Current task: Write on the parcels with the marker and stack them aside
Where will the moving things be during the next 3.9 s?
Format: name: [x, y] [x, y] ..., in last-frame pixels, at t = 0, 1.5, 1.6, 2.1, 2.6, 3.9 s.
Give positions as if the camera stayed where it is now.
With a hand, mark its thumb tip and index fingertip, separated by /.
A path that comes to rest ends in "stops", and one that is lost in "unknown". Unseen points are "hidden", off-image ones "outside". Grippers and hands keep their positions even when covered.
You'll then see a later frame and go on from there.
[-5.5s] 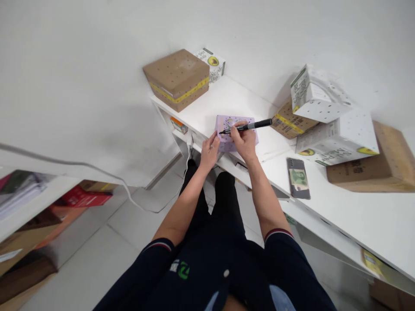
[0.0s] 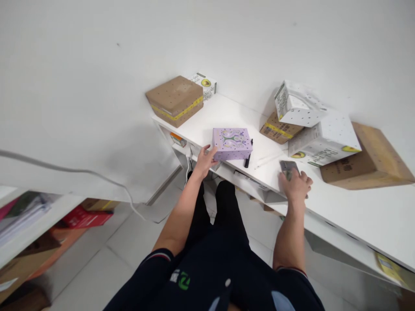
purple patterned box: [232, 143] [166, 78] stops
black marker: [249, 154] [260, 156] [262, 146] [261, 148] [258, 150] [262, 141]
white Super Meal avocado box: [298, 104] [303, 95] [297, 96] [224, 136] [224, 139] [230, 133]
left hand: [216, 147]/[212, 145] [297, 100]/[282, 101] [280, 102]/[272, 102] [206, 134]/[205, 135] [217, 149]/[198, 142] [212, 139]/[205, 127]
right hand: [281, 173]/[290, 168] [257, 157]/[254, 153] [257, 157]/[255, 152] [258, 158]/[256, 153] [255, 156]/[255, 151] [253, 139]/[248, 140]

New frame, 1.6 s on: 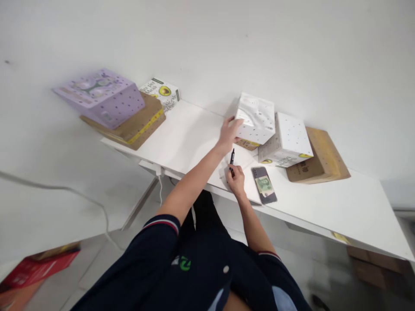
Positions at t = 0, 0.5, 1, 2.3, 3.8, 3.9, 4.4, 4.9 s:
white Super Meal avocado box: [255, 118] [189, 161] [190, 163] [192, 165] [196, 171] stops
left hand: [242, 120]/[236, 117] [169, 160]/[170, 158] [185, 175]/[163, 167] [174, 172]/[165, 156] [181, 180]/[176, 174] stops
right hand: [229, 171]/[227, 166] [230, 172]/[228, 166] [227, 170]/[227, 163] [219, 163]/[216, 160] [232, 168]/[226, 164] [232, 169]/[227, 163] [234, 169]/[227, 164] [223, 162]/[222, 161]

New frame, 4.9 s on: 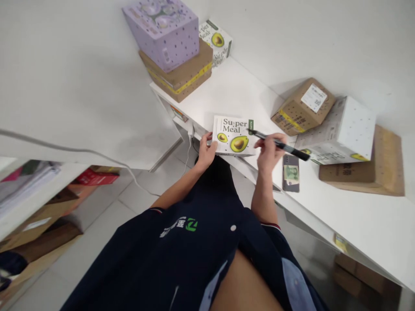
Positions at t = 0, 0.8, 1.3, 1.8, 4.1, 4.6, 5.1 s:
black marker: [279, 144] [241, 143] [253, 142] [263, 146] [260, 142] stops
smartphone with banknote in case: [291, 173] [291, 173] [291, 173] [291, 173] [227, 162] [226, 159] [233, 160]
right hand: [269, 135]/[266, 134] [228, 139]/[227, 140] [244, 135]/[240, 136] [266, 147]/[264, 136] [239, 156]/[217, 157] [239, 152]/[215, 153] [246, 155]/[225, 154]

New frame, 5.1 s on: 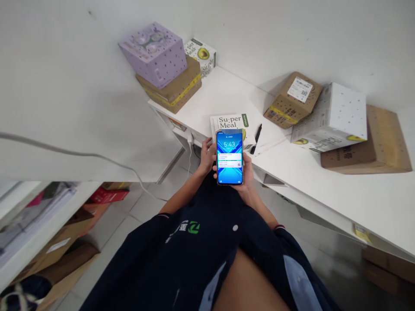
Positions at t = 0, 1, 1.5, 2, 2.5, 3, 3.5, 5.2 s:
smartphone with banknote in case: [230, 157] [289, 160] [292, 165] stops
white Super Meal avocado box: [231, 129] [232, 118] [220, 48] [204, 44] stops
small brown box with yellow tape and label: [293, 100] [293, 100] [293, 100] [293, 100] [291, 93] [232, 118] [229, 118] [230, 128]
left hand: [215, 142]/[212, 139] [219, 125]/[212, 122] [215, 52]/[202, 57] [240, 66]/[237, 67] [279, 86]/[276, 87] [211, 101]/[209, 105] [210, 121]/[207, 117] [207, 132]/[206, 129]
right hand: [241, 150]/[221, 152] [278, 160]/[287, 157] [270, 161]/[269, 158] [270, 162]/[268, 159] [284, 115]/[296, 109] [224, 153]/[225, 144] [252, 124]/[253, 118] [245, 151]/[242, 148]

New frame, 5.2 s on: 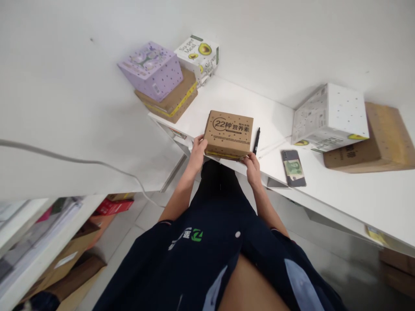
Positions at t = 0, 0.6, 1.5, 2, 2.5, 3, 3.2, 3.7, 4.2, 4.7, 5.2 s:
black marker: [256, 142] [256, 142] [256, 142] [256, 142] [256, 142] [277, 135] [292, 130] [247, 132] [244, 133] [244, 132] [274, 143]
small brown box with yellow tape and label: [228, 135] [226, 137] [227, 136] [226, 136] [233, 129] [233, 128] [233, 128] [231, 127] [232, 126] [232, 126] [233, 130]
left hand: [206, 141]/[205, 137] [207, 146]/[203, 134] [210, 141]/[203, 138] [209, 144]/[201, 139] [214, 135]/[208, 130] stops
right hand: [245, 156]/[242, 153] [241, 151]/[243, 143] [251, 148]/[245, 147] [245, 147]/[245, 147] [259, 143]/[262, 139] unknown

